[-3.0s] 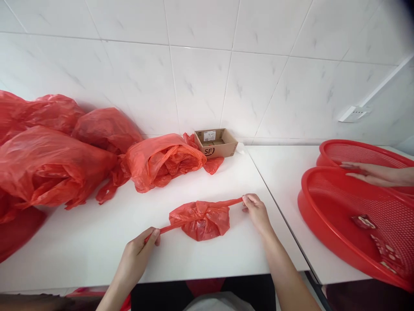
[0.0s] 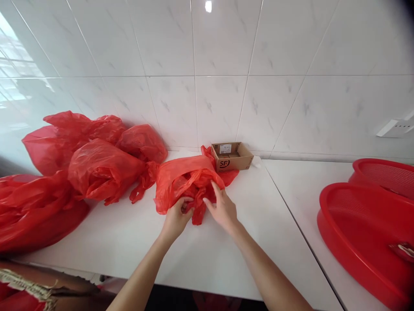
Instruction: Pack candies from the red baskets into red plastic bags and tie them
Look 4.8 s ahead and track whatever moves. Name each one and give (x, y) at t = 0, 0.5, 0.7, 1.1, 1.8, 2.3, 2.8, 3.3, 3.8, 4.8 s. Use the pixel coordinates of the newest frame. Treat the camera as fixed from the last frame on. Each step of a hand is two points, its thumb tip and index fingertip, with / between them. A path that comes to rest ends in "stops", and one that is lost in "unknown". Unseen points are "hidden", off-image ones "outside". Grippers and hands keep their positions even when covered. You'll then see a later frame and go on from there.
red plastic bag: hidden hidden (204, 182) (215, 215) (230, 242) (227, 255) (213, 229) (216, 230) (226, 230) (230, 239)
left hand: (192, 207)/(192, 202) (198, 205)/(202, 196) (197, 202)/(200, 196) (192, 188)/(193, 184) (224, 248)/(226, 242) (232, 267)/(241, 252) unknown
right hand: (207, 200)/(213, 183) (204, 184)/(204, 173) (205, 188)/(203, 187) (251, 203)/(244, 208) (259, 202)/(266, 217) (242, 214)/(249, 225) (258, 208)/(264, 216) (226, 228)/(226, 226) (265, 206)/(266, 207) (259, 213)/(256, 212)

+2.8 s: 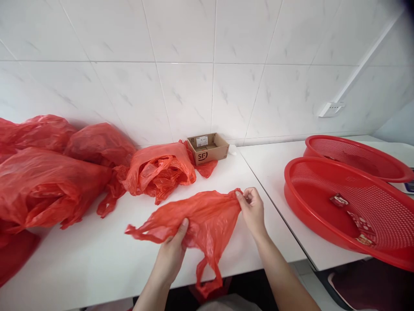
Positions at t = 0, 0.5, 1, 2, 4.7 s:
red plastic bag: (197, 223) (201, 224) (210, 221) (215, 229) (222, 246)
red candy packet with white dots: (362, 225) (362, 225) (362, 225) (362, 225) (298, 199)
red and white wrapped candy: (339, 200) (339, 200) (339, 200) (339, 200) (302, 195)
right hand: (236, 193)/(242, 200) (209, 219)/(209, 217) (242, 191)/(243, 192) (237, 198)/(235, 198) (295, 203)/(301, 202)

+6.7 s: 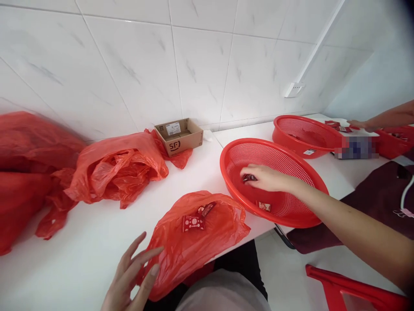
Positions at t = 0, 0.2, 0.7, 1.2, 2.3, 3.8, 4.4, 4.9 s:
red plastic bag: (194, 238) (192, 241) (189, 234) (192, 232) (189, 233) (167, 182) (185, 183) (177, 188)
dark wrapped candy: (249, 178) (229, 217) hidden hidden hidden hidden hidden hidden
gold and red wrapped candy: (264, 206) (263, 205) (263, 204) (262, 203) (166, 237) hidden hidden hidden
left hand: (157, 263)/(161, 247) (159, 262)/(162, 242) (157, 248)/(150, 225) (158, 249)/(151, 226) (155, 242)/(143, 221) (66, 145)/(43, 179) (108, 168)/(100, 164) (61, 137)/(82, 136)
right hand: (247, 183)/(243, 183) (224, 221)/(213, 218) (214, 204)/(202, 187) (256, 198)/(265, 202) (298, 213)/(301, 194) (230, 125)/(220, 117) (231, 126)/(228, 113) (218, 123)/(214, 105)

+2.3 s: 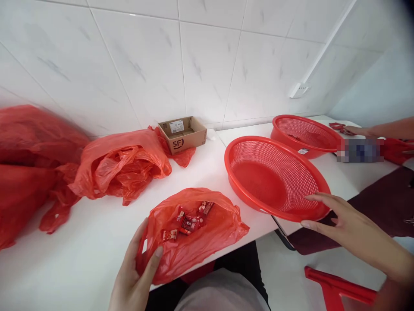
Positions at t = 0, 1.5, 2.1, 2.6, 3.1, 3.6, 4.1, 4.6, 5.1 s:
red plastic bag: (193, 232) (174, 181) (191, 182) (184, 186) (158, 226) (151, 209) (174, 195) (168, 191) (98, 278)
left hand: (159, 240)/(147, 219) (76, 140)/(53, 175) (114, 165)/(106, 160) (71, 132)/(91, 131) (190, 158)/(192, 161) (165, 147)/(171, 166) (145, 169)/(160, 161) (116, 197)/(127, 208) (96, 226)/(110, 229)
right hand: (303, 215)/(305, 196) (238, 124)/(228, 116) (239, 125)/(236, 112) (227, 122)/(222, 104) (142, 141)/(120, 125) (164, 170)/(157, 152) (166, 162)/(156, 161) (216, 160)/(224, 168) (192, 218)/(188, 218)

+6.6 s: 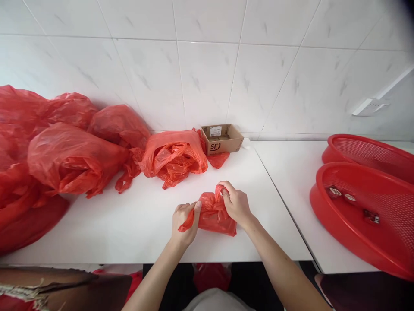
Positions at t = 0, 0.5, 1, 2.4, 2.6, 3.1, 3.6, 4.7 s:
red plastic bag: (213, 215) (219, 212) (219, 226) (221, 227) (222, 224) (223, 226) stops
left hand: (199, 203)/(196, 220) (205, 213)/(203, 228) (211, 205)/(208, 215) (206, 205)/(206, 213) (207, 206)/(206, 212) (200, 219)/(203, 220) (214, 227)/(224, 212) (192, 233)/(195, 250)
right hand: (224, 188)/(217, 188) (229, 187)/(226, 188) (227, 198)/(222, 197) (235, 205)/(229, 205) (239, 202)/(234, 201) (241, 215)/(238, 202) (233, 213)/(229, 207) (265, 191)/(266, 187)

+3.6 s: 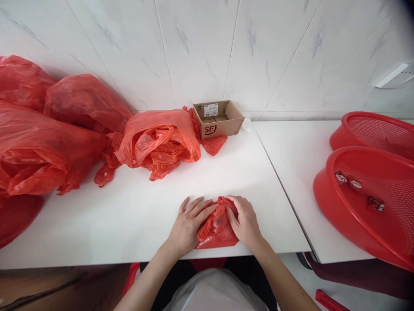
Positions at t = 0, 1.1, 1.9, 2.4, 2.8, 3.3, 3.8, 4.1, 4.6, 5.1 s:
red plastic bag: (217, 225) (218, 229) (211, 250) (221, 247) outside hidden hidden hidden hidden hidden
red plastic bag: hidden hidden hidden hidden hidden hidden hidden (156, 167) (194, 233) (211, 211)
left hand: (207, 222)/(218, 206) (178, 240)/(183, 256) (195, 221)/(208, 216) (212, 222)/(214, 226) (171, 306)/outside unknown
right hand: (228, 206)/(224, 200) (266, 184)/(268, 179) (200, 244)/(197, 201) (221, 182)/(214, 201) (192, 213)/(185, 223) (207, 211)/(206, 214) (208, 217)/(206, 215) (209, 221)/(206, 220) (204, 227)/(196, 214) (264, 201)/(263, 197)

